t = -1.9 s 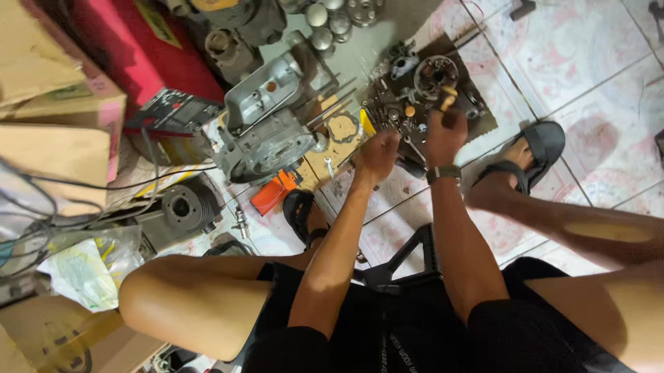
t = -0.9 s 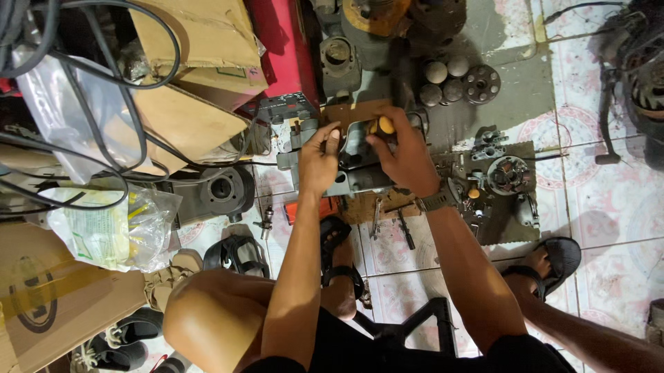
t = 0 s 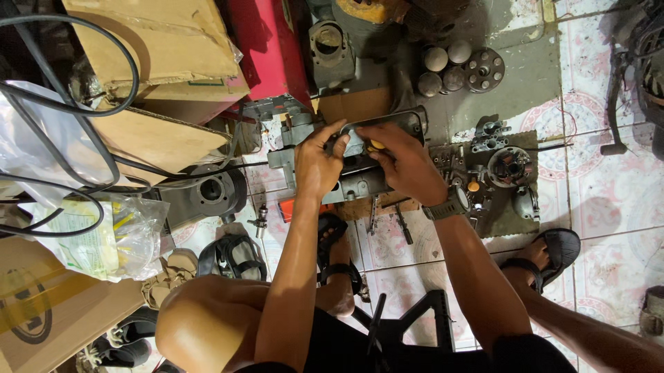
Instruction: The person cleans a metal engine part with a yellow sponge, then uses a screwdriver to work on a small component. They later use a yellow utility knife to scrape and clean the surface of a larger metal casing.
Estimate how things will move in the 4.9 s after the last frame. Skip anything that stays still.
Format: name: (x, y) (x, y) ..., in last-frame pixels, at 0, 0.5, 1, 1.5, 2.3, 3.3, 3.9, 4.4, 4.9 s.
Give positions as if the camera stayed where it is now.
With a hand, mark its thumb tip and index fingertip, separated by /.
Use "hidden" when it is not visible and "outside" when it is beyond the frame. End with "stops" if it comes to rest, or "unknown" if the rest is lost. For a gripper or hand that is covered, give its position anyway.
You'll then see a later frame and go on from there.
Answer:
screwdriver with yellow and black handle: (377, 144) (373, 152) hidden hidden (380, 145) (377, 152) (373, 160) stops
right hand: (371, 147)/(358, 126) (366, 152)/(350, 139) (359, 134)/(351, 133) (353, 134)/(362, 140) (367, 143)/(381, 132) (373, 156)/(372, 132) (364, 159)/(362, 141) (368, 157)/(362, 140) (371, 155)/(363, 136)

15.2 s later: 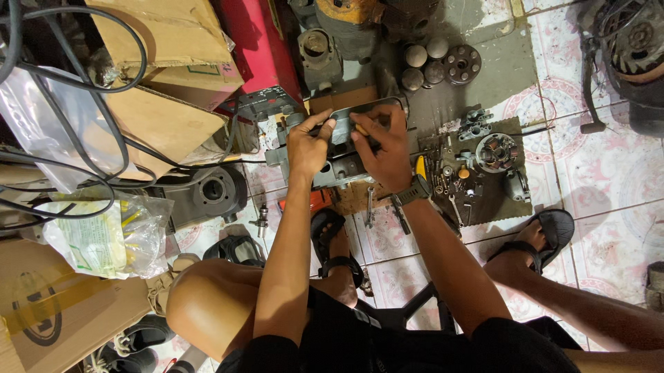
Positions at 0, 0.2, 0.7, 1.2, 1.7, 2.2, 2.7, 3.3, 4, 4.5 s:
screwdriver with yellow and black handle: (361, 128) (364, 127) (362, 130) (363, 133) (368, 131) (376, 127) (443, 174) (446, 208) (426, 214) (422, 197)
small metal screw: hidden hidden hidden hidden hidden hidden (408, 162) (457, 199) (449, 205) hidden
left hand: (334, 122)/(332, 111) (334, 122)/(331, 108) (338, 138)/(348, 133) (345, 140)/(348, 139) (346, 139)/(345, 128) (352, 144)/(349, 135) (404, 165)/(406, 159) (453, 219)/(449, 205) (437, 224)/(429, 217) (425, 204)/(422, 193)
right hand: (357, 128)/(353, 111) (360, 130)/(357, 106) (364, 135)/(359, 113) (361, 136)/(360, 119) (365, 135)/(367, 118) (374, 132)/(378, 111) (482, 156)/(461, 138) (458, 199)/(449, 199) (446, 205)/(447, 204) (448, 193)/(453, 192)

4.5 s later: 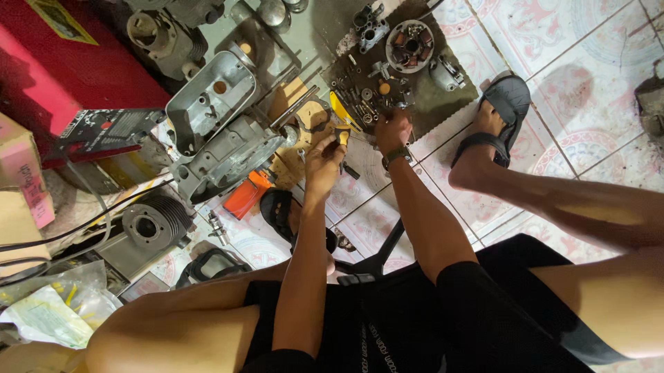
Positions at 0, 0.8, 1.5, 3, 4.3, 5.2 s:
screwdriver with yellow and black handle: (338, 141) (330, 141) (252, 96) (331, 172) (528, 101) (509, 21)
gray box-shaped metal casing: (211, 100) (211, 100) (207, 104) (236, 123) (451, 93) (476, 28)
left hand: (344, 147)/(338, 136) (337, 149)/(324, 132) (171, 140)/(177, 141) (175, 190)/(158, 145) (433, 139)/(405, 106) (474, 65)/(471, 50)
right hand: (382, 117)/(386, 113) (336, 131)/(326, 124) (229, 92)/(259, 86) (300, 127)/(317, 150) (503, 80)/(495, 99) (504, 30)/(508, 31)

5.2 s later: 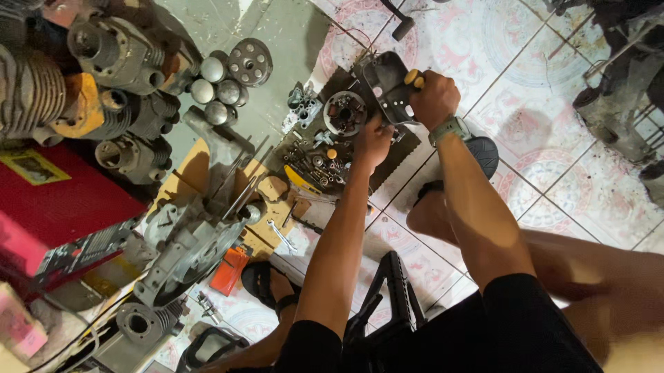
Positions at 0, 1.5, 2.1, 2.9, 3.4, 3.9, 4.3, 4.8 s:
screwdriver with yellow and black handle: (415, 79) (372, 153) (368, 153) (371, 159) stops
left hand: (391, 125)/(388, 110) (349, 183)/(346, 180) (341, 207)/(343, 201) (258, 275)/(299, 241) (277, 245)/(304, 225) (271, 258)/(293, 237) (255, 268)/(264, 259) (208, 314)/(213, 307)
right hand: (416, 84)/(421, 83) (375, 161)/(380, 151) (374, 160)/(379, 152) (295, 200)/(303, 191) (310, 222)/(315, 199) (288, 248)/(286, 236) (250, 269)/(252, 262) (191, 328)/(189, 324)

